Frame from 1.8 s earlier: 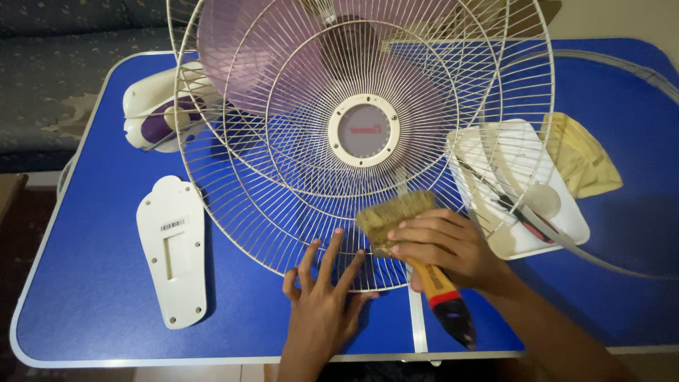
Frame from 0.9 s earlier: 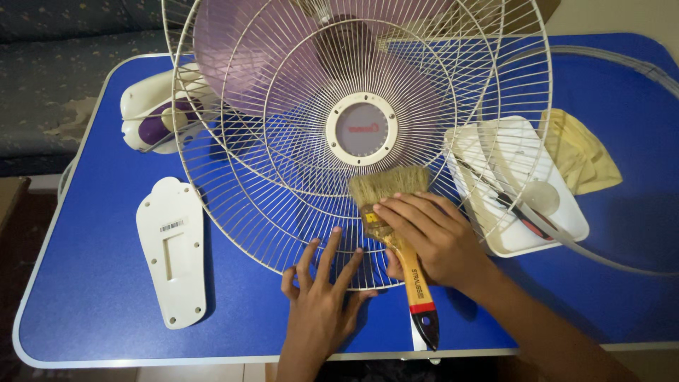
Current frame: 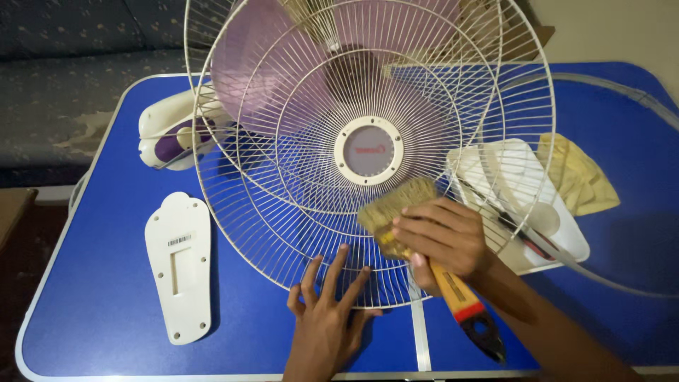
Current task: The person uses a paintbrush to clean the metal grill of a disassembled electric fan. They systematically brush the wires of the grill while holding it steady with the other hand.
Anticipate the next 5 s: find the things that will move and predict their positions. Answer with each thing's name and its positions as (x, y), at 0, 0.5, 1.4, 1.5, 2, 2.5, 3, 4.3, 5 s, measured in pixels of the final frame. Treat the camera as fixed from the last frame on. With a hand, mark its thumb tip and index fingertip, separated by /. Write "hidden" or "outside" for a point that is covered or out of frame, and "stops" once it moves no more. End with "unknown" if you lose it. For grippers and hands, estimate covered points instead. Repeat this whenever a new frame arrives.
wide paintbrush with wooden handle: (436, 263) (430, 263) (420, 266) (419, 264) (413, 268) (416, 268) (451, 240) (477, 227) (481, 225)
left hand: (379, 311)/(366, 270) (377, 309)/(365, 269) (381, 309)/(367, 271) (380, 308)/(366, 270) (379, 305)/(347, 233) (373, 281)/(354, 178) (378, 266)/(340, 174) (387, 238)/(338, 172) (389, 241)/(339, 169)
right hand: (418, 247)/(398, 226) (411, 247)/(400, 244) (405, 247)/(392, 233) (405, 246)/(392, 233) (401, 251)/(388, 237) (388, 253)/(389, 232) (424, 226)/(430, 194) (455, 220)/(432, 219) (464, 213)/(444, 205)

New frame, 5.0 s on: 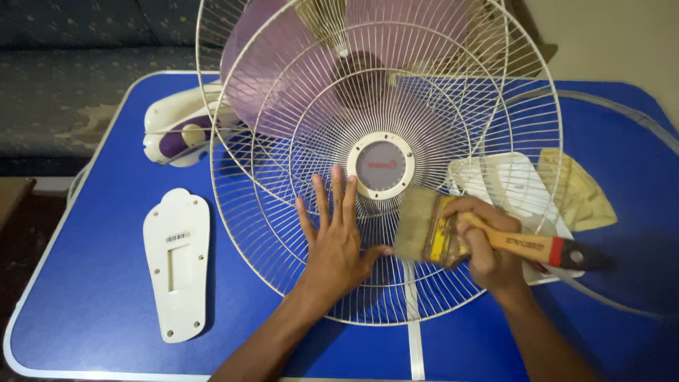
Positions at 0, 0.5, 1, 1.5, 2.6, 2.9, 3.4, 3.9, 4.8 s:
wide paintbrush with wooden handle: (485, 237) (483, 234) (480, 241) (490, 236) (492, 224) (481, 236) (493, 227) (496, 222) (481, 236)
right hand: (468, 224)/(448, 215) (463, 227)/(443, 222) (458, 235)/(436, 233) (474, 224)/(451, 214) (486, 207)/(468, 197) (461, 228)/(440, 227) (479, 216)/(461, 207) (485, 211)/(467, 202) (463, 228)/(446, 221)

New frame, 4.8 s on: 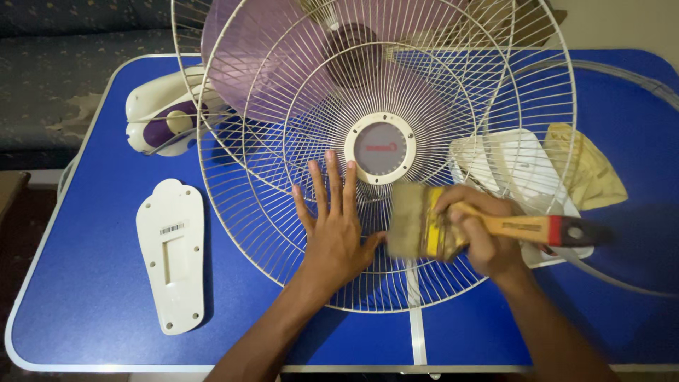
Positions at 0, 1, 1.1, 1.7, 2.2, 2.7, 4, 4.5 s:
wide paintbrush with wooden handle: (483, 225) (496, 200) (499, 195) (485, 206) (485, 201) stops
right hand: (464, 216)/(446, 210) (478, 184)/(503, 149) (478, 179)/(511, 147) (455, 191)/(462, 185) (455, 187)/(458, 184) (467, 189)/(469, 190) (457, 188)/(453, 210) (464, 183)/(455, 195)

